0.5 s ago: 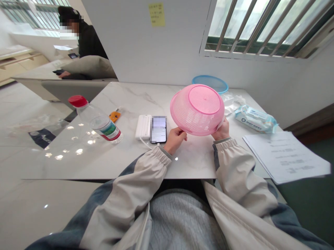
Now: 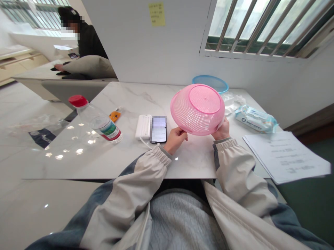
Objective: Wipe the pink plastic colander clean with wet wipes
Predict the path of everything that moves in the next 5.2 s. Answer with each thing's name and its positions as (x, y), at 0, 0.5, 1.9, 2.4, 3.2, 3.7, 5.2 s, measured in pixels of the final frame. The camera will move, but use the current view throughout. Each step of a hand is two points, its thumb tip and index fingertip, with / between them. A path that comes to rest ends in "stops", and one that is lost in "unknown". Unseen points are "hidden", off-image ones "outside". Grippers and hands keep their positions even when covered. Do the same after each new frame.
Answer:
left hand: (186, 136)/(187, 136) (186, 136)/(188, 135) (187, 133)/(188, 134) (187, 136)/(188, 135) (187, 134)/(187, 135) (187, 135)/(187, 135) (195, 135)/(193, 133)

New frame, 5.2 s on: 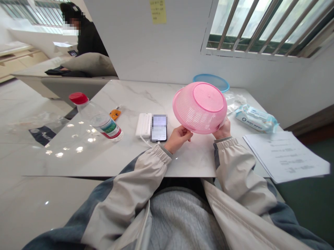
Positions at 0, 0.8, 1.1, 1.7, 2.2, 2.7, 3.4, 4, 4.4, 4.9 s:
pink plastic colander: (200, 108) (200, 108) (199, 109) (194, 106) (194, 108) (193, 110) (192, 111) (190, 111) (189, 111) (185, 109)
white wet wipe: (222, 124) (223, 124) (223, 124) (218, 122) (214, 117) (210, 119) (204, 121) (199, 123) (196, 121) (191, 119)
left hand: (196, 134)/(193, 131) (183, 120)/(184, 125) (188, 123)/(186, 126) (192, 126)/(190, 132) (190, 123)/(188, 131) (189, 123)/(190, 130) (200, 135)/(201, 134) (203, 145)/(209, 136) (197, 132)/(198, 132) (186, 119)/(189, 128)
right hand: (221, 111)/(217, 103) (220, 111)/(218, 105) (219, 110)/(216, 107) (220, 108)/(208, 106) (210, 110)/(202, 108) (208, 110)/(204, 109) (201, 115)/(199, 114) (199, 118)/(194, 119) (198, 121)/(189, 125) (202, 113)/(196, 114)

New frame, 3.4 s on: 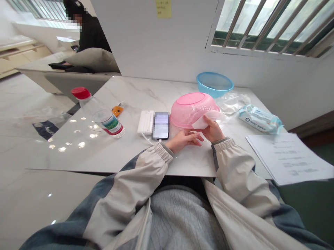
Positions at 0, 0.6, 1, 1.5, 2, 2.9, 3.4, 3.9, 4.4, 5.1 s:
pink plastic colander: (194, 110) (192, 109) (191, 109) (187, 107) (187, 106) (193, 109) (201, 116) (200, 121) (203, 128) (208, 148)
white wet wipe: (206, 120) (202, 122) (198, 120) (193, 118) (190, 118) (191, 120) (193, 130) (185, 135) (183, 142) (179, 148)
left hand: (202, 135)/(203, 133) (205, 144)/(211, 135) (199, 131)/(200, 131) (188, 118)/(190, 127) (188, 119)/(191, 123) (183, 118)/(184, 115) (182, 118)/(187, 115) (175, 116)/(184, 116) (175, 117)/(186, 119) (185, 121)/(195, 124)
right hand: (203, 114)/(202, 113) (201, 117)/(196, 118) (200, 120)/(191, 124) (205, 112)/(198, 113) (202, 114)/(198, 114) (206, 114)/(198, 111) (219, 113)/(218, 114) (220, 113)/(221, 110) (219, 113)/(220, 114) (214, 124)/(210, 121)

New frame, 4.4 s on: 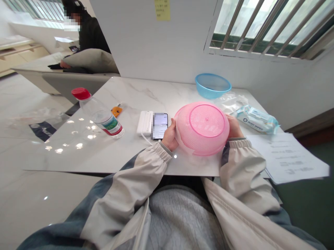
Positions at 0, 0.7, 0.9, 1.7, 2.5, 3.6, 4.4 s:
pink plastic colander: (202, 128) (207, 147) (206, 146) (205, 119) (208, 149) (204, 168) (208, 123)
white wet wipe: (183, 142) (178, 148) (178, 145) (185, 130) (180, 147) (173, 153) (181, 130)
left hand: (174, 117)/(185, 119) (184, 121)/(194, 124) (181, 119)/(194, 121) (181, 119)/(187, 117) (186, 123)/(193, 123) (192, 133)/(197, 135) (178, 117)/(188, 116)
right hand: (218, 114)/(219, 114) (213, 124)/(209, 121) (213, 124)/(209, 121) (223, 115)/(226, 115) (212, 125)/(212, 126) (199, 135)/(196, 132) (232, 109)/(225, 109)

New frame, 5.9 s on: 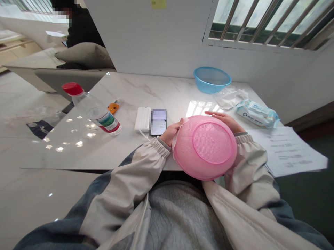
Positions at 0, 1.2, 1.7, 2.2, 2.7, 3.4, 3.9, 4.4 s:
pink plastic colander: (205, 147) (206, 156) (204, 137) (206, 155) (203, 131) (206, 157) (203, 134) (206, 150)
left hand: (185, 118)/(195, 121) (190, 124)/(197, 125) (181, 116)/(187, 117) (190, 124)/(196, 126) (177, 115)/(183, 116) (190, 124)/(195, 128) (179, 116)/(185, 117) (188, 121)/(195, 123)
right hand: (209, 116)/(205, 112) (206, 123)/(201, 120) (213, 114)/(211, 110) (205, 123)/(203, 122) (215, 110)/(213, 109) (205, 124)/(201, 123) (214, 111)/(210, 113) (209, 121)/(205, 118)

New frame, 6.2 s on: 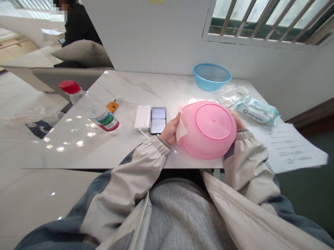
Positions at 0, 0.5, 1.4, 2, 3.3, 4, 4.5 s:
pink plastic colander: (207, 129) (206, 140) (206, 148) (205, 146) (207, 119) (209, 109) (209, 107)
white wet wipe: (181, 126) (180, 128) (179, 134) (178, 131) (181, 119) (187, 120) (189, 121)
left hand: (182, 113)/(190, 113) (186, 117)/(193, 118) (189, 120)/(197, 122) (187, 118)/(193, 120) (183, 112)/(183, 106) (191, 118)/(188, 106) (193, 122)/(192, 113)
right hand: (217, 111)/(218, 109) (210, 117)/(208, 112) (207, 121)/(202, 116) (208, 119)/(204, 114) unknown

